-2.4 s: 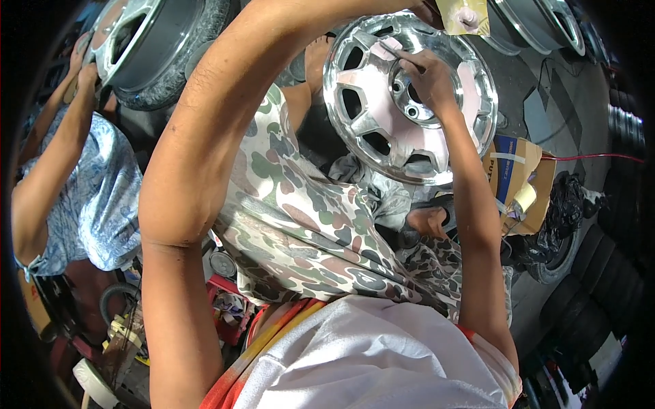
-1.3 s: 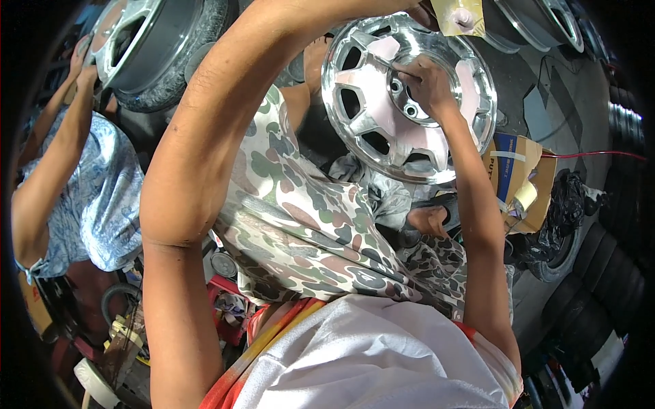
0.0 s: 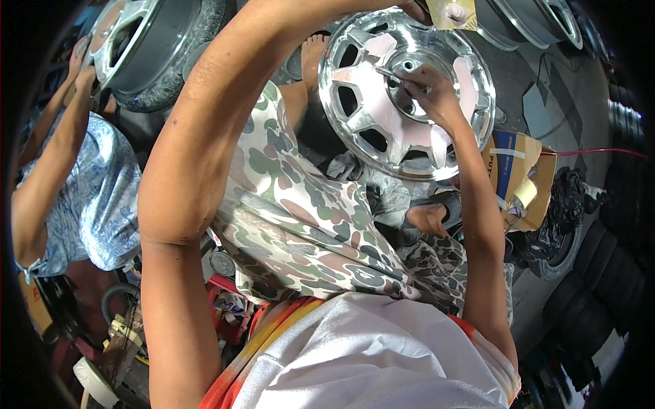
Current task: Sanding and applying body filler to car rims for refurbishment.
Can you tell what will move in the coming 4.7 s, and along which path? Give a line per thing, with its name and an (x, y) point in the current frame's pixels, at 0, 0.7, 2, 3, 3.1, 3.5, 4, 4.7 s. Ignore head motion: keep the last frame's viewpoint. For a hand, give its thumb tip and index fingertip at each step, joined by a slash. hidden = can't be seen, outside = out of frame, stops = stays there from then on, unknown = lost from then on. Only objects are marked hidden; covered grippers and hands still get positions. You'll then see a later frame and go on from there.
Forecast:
yellow filler mixing card: (452, 13) (456, 14) outside outside outside outside stops
small filler spreader blade: (389, 74) (406, 54) (393, 78) (449, 28) (445, 33) (397, 65) (381, 74) (374, 73)
right hand: (407, 83)/(403, 72) (415, 69)/(413, 58) (407, 84)/(403, 85) (462, 63)/(466, 48) (453, 66)/(456, 51) (408, 77)/(404, 65) (402, 87)/(393, 74) (394, 84)/(384, 72)

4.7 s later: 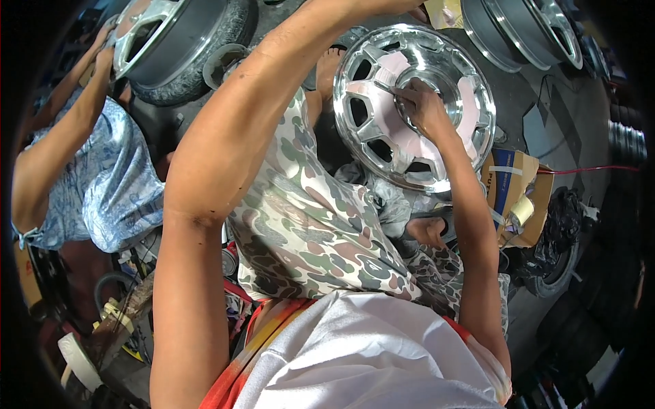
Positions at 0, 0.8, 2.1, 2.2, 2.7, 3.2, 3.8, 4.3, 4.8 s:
small filler spreader blade: (385, 88) (382, 88) (409, 88) (405, 73) (396, 90) (402, 68) (401, 71) (388, 84) (398, 58)
right hand: (403, 99)/(394, 88) (403, 100)/(393, 87) (421, 99)/(414, 87) (422, 89)/(416, 77) (415, 101)/(409, 90) (417, 81)/(411, 70) (416, 85)/(409, 74) (408, 97)/(399, 85) (414, 73)/(408, 62)

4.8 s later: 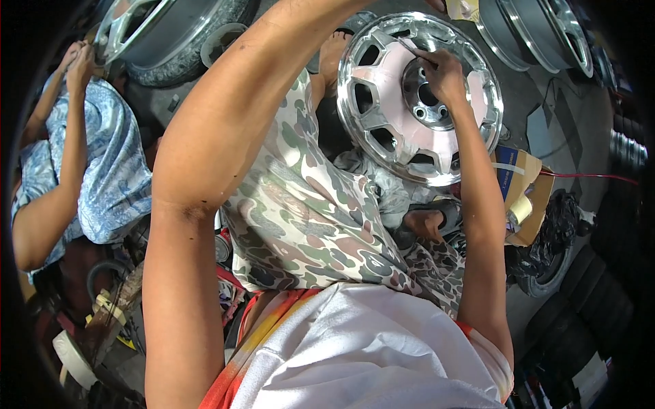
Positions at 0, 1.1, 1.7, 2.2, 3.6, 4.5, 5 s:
yellow filler mixing card: (463, 9) (461, 9) (468, 21) (464, 17) outside (489, 13) (511, 30)
small filler spreader blade: (406, 46) (388, 73) (424, 66) (424, 59) (407, 63) (492, 54) (519, 72)
left hand: outside outside outside outside outside outside/(479, 1) (521, 6)/(510, 13)
right hand: (422, 62)/(417, 50) (410, 83)/(402, 69) (428, 78)/(431, 67) (435, 76)/(434, 66) (414, 72)/(413, 64) (496, 93)/(507, 79) (518, 94)/(523, 78)

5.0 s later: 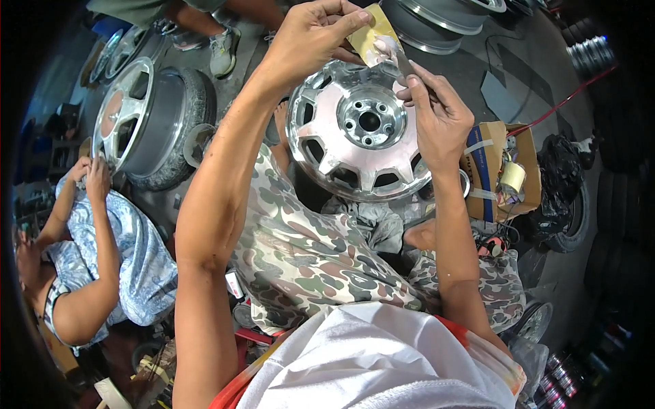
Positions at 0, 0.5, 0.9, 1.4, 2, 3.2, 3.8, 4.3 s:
chrome wheel rim with pink filler: (368, 124) (368, 124) (368, 124) (368, 124) (368, 124) (370, 126) (378, 136) (359, 144)
yellow filler mixing card: (375, 37) (358, 23) (346, 32) (351, 36) (362, 43) (327, 70) (319, 148) (351, 81)
small filler spreader blade: (404, 64) (379, 92) (390, 79) (381, 64) (378, 68) (467, 162) (460, 113) (387, 92)
left hand: (367, 12)/(368, 23) outside/(346, 7) (333, 3)/(336, 15) (338, 10)/(341, 24) (354, 20)/(354, 33) (320, 65)/(321, 71) (323, 132)/(322, 138) (360, 68)/(365, 78)
right hand: (413, 82)/(411, 66) (391, 104)/(387, 98) (395, 93)/(389, 86) (392, 90)/(393, 73) (392, 87)/(387, 74) (459, 171)/(457, 169) (457, 124)/(450, 124) (405, 100)/(404, 101)

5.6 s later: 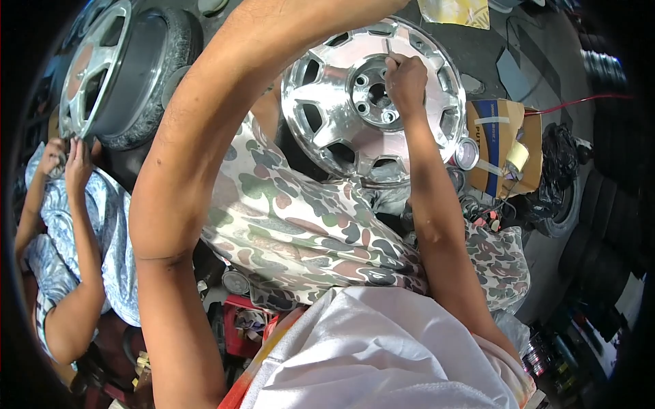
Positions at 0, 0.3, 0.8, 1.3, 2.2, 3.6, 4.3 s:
yellow filler mixing card: (455, 11) (449, 12) (442, 7) outside outside outside hidden
small filler spreader blade: (389, 49) (402, 50) (361, 53) (355, 58) (362, 65) (351, 57) (348, 62)
right hand: (391, 62)/(392, 57) (396, 64)/(397, 58) (367, 66)/(367, 59) (364, 68)/(362, 60) (367, 73)/(365, 62) (362, 70)/(363, 57) (358, 68)/(354, 60)

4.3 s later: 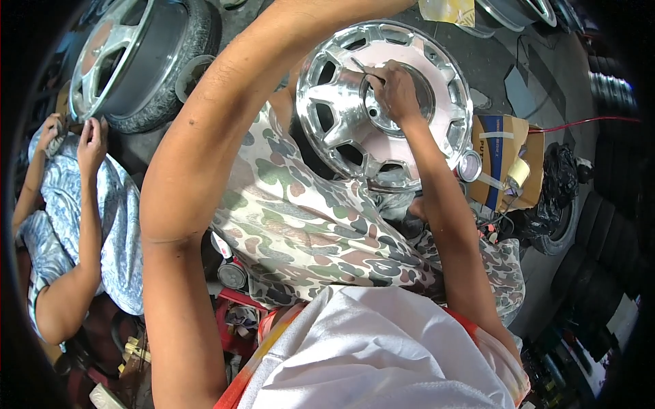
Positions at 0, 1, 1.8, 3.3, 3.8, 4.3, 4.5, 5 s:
yellow filler mixing card: hidden (435, 12) (430, 6) (425, 1) outside outside outside outside
small filler spreader blade: (359, 65) (401, 64) (377, 67) (373, 62) (376, 60) (402, 60) (394, 70) (382, 67)
right hand: (369, 73)/(365, 64) (399, 82)/(403, 71) (385, 84)/(387, 74) (384, 76)/(384, 67) (387, 76)/(387, 66) (403, 77)/(406, 68) (402, 78)/(402, 68) (396, 75)/(395, 65)

